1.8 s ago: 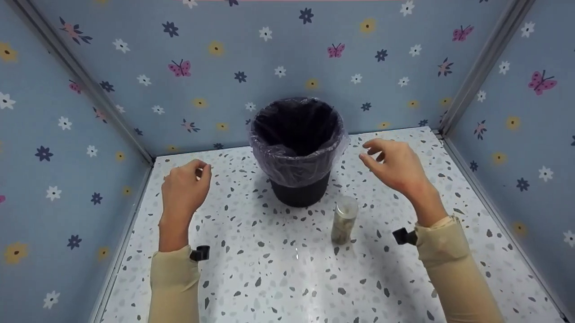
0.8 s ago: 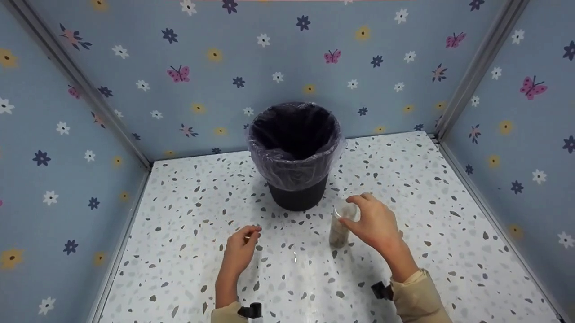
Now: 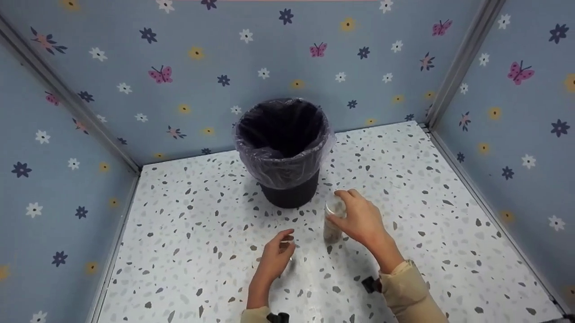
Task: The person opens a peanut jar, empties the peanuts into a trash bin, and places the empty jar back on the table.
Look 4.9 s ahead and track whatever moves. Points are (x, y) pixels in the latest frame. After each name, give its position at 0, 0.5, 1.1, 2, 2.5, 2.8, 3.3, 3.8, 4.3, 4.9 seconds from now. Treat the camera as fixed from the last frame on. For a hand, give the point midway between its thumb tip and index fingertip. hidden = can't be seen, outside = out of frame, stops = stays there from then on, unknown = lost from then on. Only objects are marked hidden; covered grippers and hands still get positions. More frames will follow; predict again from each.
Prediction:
clear peanut jar: (333, 224) (332, 224) (328, 227) (309, 226) (305, 230) (304, 231) (303, 231) (303, 232) (304, 240) (301, 237)
clear round jar lid: (335, 206) (334, 205) (331, 207) (310, 208) (306, 210) (306, 211) (304, 209) (303, 210) (305, 221) (302, 217)
left hand: (288, 232) (313, 229) (326, 223) (310, 224) (305, 229) (306, 230) (305, 230) (303, 234) (307, 240) (302, 231)
right hand: (324, 200) (323, 199) (320, 201) (296, 203) (292, 207) (292, 210) (294, 213) (299, 216) (302, 221) (289, 215)

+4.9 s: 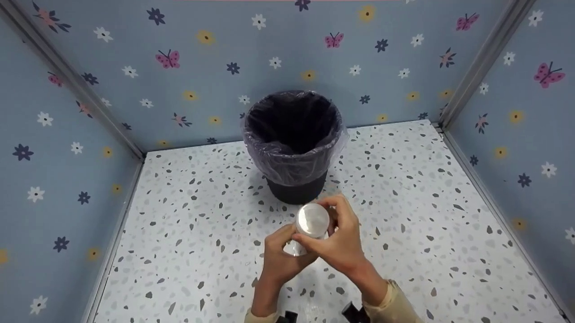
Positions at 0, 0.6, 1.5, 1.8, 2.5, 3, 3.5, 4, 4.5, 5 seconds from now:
right hand: (298, 217) (310, 215) (296, 212) (299, 215) (298, 218) (301, 219) (298, 219) (297, 221) (302, 224) (305, 225)

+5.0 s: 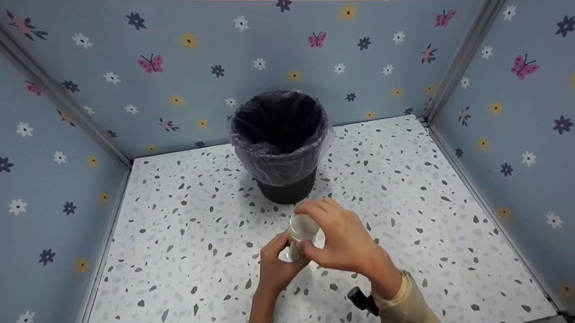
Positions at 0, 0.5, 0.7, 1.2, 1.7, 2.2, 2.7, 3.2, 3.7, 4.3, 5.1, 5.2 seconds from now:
clear peanut jar: (298, 241) (298, 238) (297, 237) (294, 234) (291, 233) (286, 233) (286, 233) (287, 232) (287, 230) (297, 224) (305, 210) (307, 205)
clear round jar lid: (305, 224) (323, 220) (335, 220) (357, 218) (363, 210) (359, 215) (354, 219) stops
left hand: (301, 238) (298, 239) (298, 238) (295, 237) (293, 237) (289, 236) (288, 237) (288, 237) (289, 236) (298, 228) (302, 217) (298, 212)
right hand: (293, 224) (313, 218) (325, 218) (345, 216) (350, 207) (348, 210) (347, 216) (347, 216) (337, 209) (302, 228) (303, 217) (306, 211)

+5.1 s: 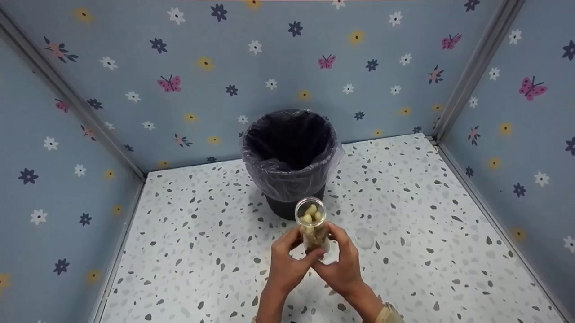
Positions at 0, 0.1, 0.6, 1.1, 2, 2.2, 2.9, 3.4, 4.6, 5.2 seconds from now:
clear peanut jar: (314, 227) (316, 222) (344, 185) (349, 166) (346, 147) (345, 144) (343, 144) (343, 140) (339, 135) (334, 134)
left hand: (311, 233) (306, 229) (285, 240) (281, 244) (271, 260) (268, 263) (240, 199) (249, 159) stops
right hand: (311, 234) (314, 228) (342, 192) (348, 169) (351, 150) (350, 147) (349, 146) (349, 143) (345, 131) (340, 129)

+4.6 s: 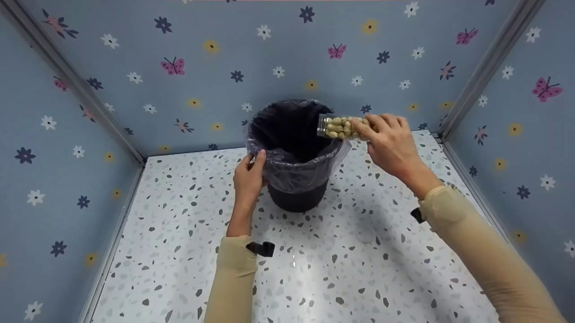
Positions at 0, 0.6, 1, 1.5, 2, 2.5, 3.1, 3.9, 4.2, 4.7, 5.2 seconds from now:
clear peanut jar: (348, 128) (342, 126) (338, 125) (332, 125) stops
right hand: (354, 125) (349, 121) (344, 120) (339, 117) (335, 117) (333, 122) (334, 122) (338, 119) stops

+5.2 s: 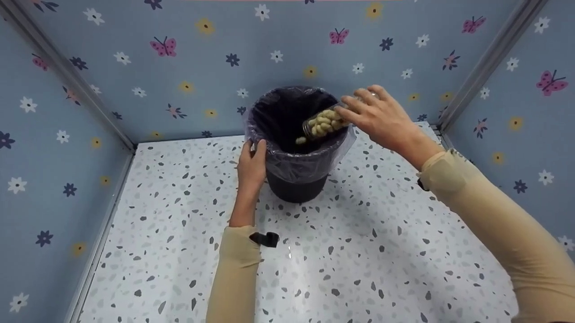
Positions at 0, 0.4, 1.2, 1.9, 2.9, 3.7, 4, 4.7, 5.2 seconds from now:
right hand: (343, 109) (343, 108) (345, 105) (342, 104) (344, 110) (344, 113) (344, 106) (335, 88) (340, 96)

